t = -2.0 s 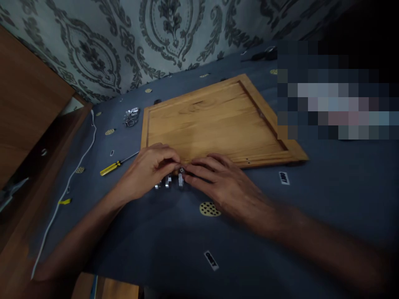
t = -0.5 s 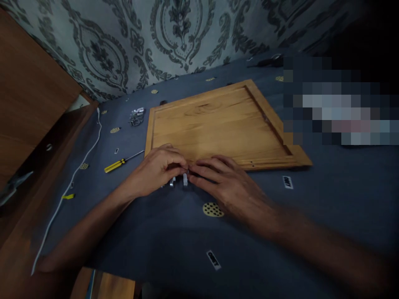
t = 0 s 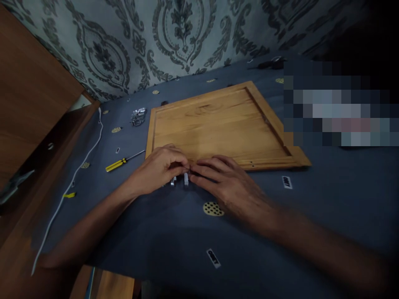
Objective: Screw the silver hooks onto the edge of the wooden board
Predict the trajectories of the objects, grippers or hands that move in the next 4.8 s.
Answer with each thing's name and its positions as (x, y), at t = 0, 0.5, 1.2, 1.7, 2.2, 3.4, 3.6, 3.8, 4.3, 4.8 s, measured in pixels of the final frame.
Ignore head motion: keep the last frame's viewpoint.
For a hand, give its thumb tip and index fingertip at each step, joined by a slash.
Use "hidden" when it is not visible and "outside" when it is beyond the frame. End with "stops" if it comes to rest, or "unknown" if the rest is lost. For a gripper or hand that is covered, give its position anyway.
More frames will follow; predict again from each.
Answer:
yellow and black screwdriver: (124, 160) (124, 160) (124, 160) (124, 160) (124, 160) (124, 162) (123, 161) (109, 160) (137, 135) (165, 145)
left hand: (188, 168)/(187, 173) (184, 162)/(186, 167) (187, 170)/(188, 173) (183, 168)/(188, 174) (184, 167)/(184, 176) (118, 167)/(118, 159) (117, 169)/(117, 170) (101, 166)/(98, 165) (122, 107)/(130, 104) (163, 133)/(166, 130)
right hand: (204, 181)/(186, 179) (206, 180)/(186, 180) (204, 181)/(185, 179) (204, 179)/(186, 177) (203, 180)/(186, 178) (211, 183)/(185, 180) (212, 183)/(185, 181) (211, 182)/(184, 181) (205, 184)/(185, 179) (203, 183)/(185, 180)

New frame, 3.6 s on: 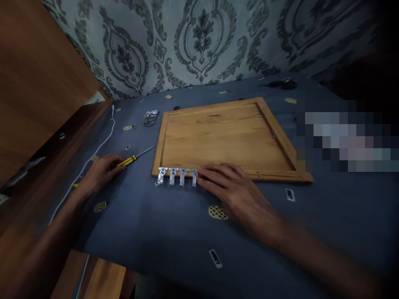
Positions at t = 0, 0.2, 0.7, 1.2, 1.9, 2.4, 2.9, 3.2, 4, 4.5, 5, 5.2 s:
yellow and black screwdriver: (134, 158) (123, 155) (181, 135) (195, 146) (197, 152) (203, 152) (206, 152) (207, 150) (208, 151) (208, 149) (201, 151) (198, 147)
left hand: (128, 165)/(125, 165) (115, 160)/(110, 158) (165, 110)/(170, 108) (190, 136)/(191, 133) (195, 143)/(195, 139) (196, 147)/(208, 134) (196, 147)/(207, 122) (196, 148)/(212, 126) (197, 148)/(211, 129) (198, 147)/(212, 129) (191, 145)/(199, 134) (190, 143)/(200, 133)
right hand: (220, 187)/(193, 183) (219, 187)/(192, 182) (212, 188)/(194, 181) stops

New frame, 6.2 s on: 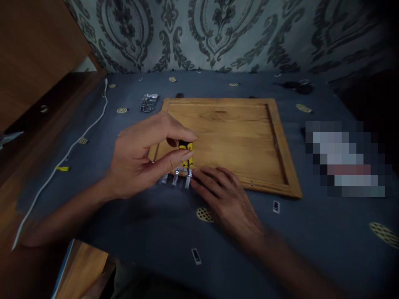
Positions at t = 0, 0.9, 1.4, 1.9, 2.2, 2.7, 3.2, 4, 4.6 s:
yellow and black screwdriver: (186, 158) (194, 157) (206, 159) (211, 160) (204, 162) (213, 172) (216, 181) (212, 182) (205, 176)
left hand: (191, 152)/(209, 143) (192, 154)/(211, 148) (204, 152)/(219, 137) (206, 153)/(225, 148) (207, 153)/(213, 146) (210, 157)/(231, 157) (217, 165)/(236, 167) (219, 173)/(237, 173) (207, 161)/(225, 162)

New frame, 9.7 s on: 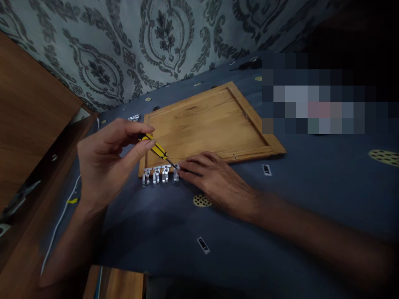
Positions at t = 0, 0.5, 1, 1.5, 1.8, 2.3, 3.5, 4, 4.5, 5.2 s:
left hand: (154, 142)/(154, 129) (155, 144)/(154, 127) (154, 143)/(154, 130) (154, 144)/(157, 134) (156, 143)/(156, 128) (156, 144)/(155, 128) (156, 150)/(166, 136) (159, 147)/(159, 132) (151, 143)/(149, 125) (156, 145)/(157, 132)

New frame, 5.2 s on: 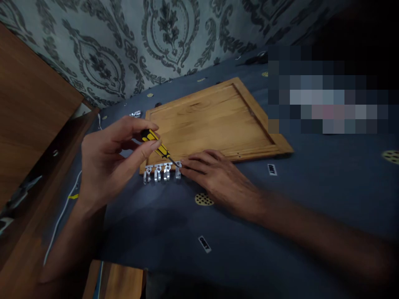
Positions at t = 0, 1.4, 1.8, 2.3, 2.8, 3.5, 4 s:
left hand: (159, 141)/(161, 127) (162, 148)/(167, 135) (168, 152)/(169, 133) (162, 147)/(168, 135) (164, 148)/(169, 137) (164, 144)/(169, 134) (157, 144)/(161, 140)

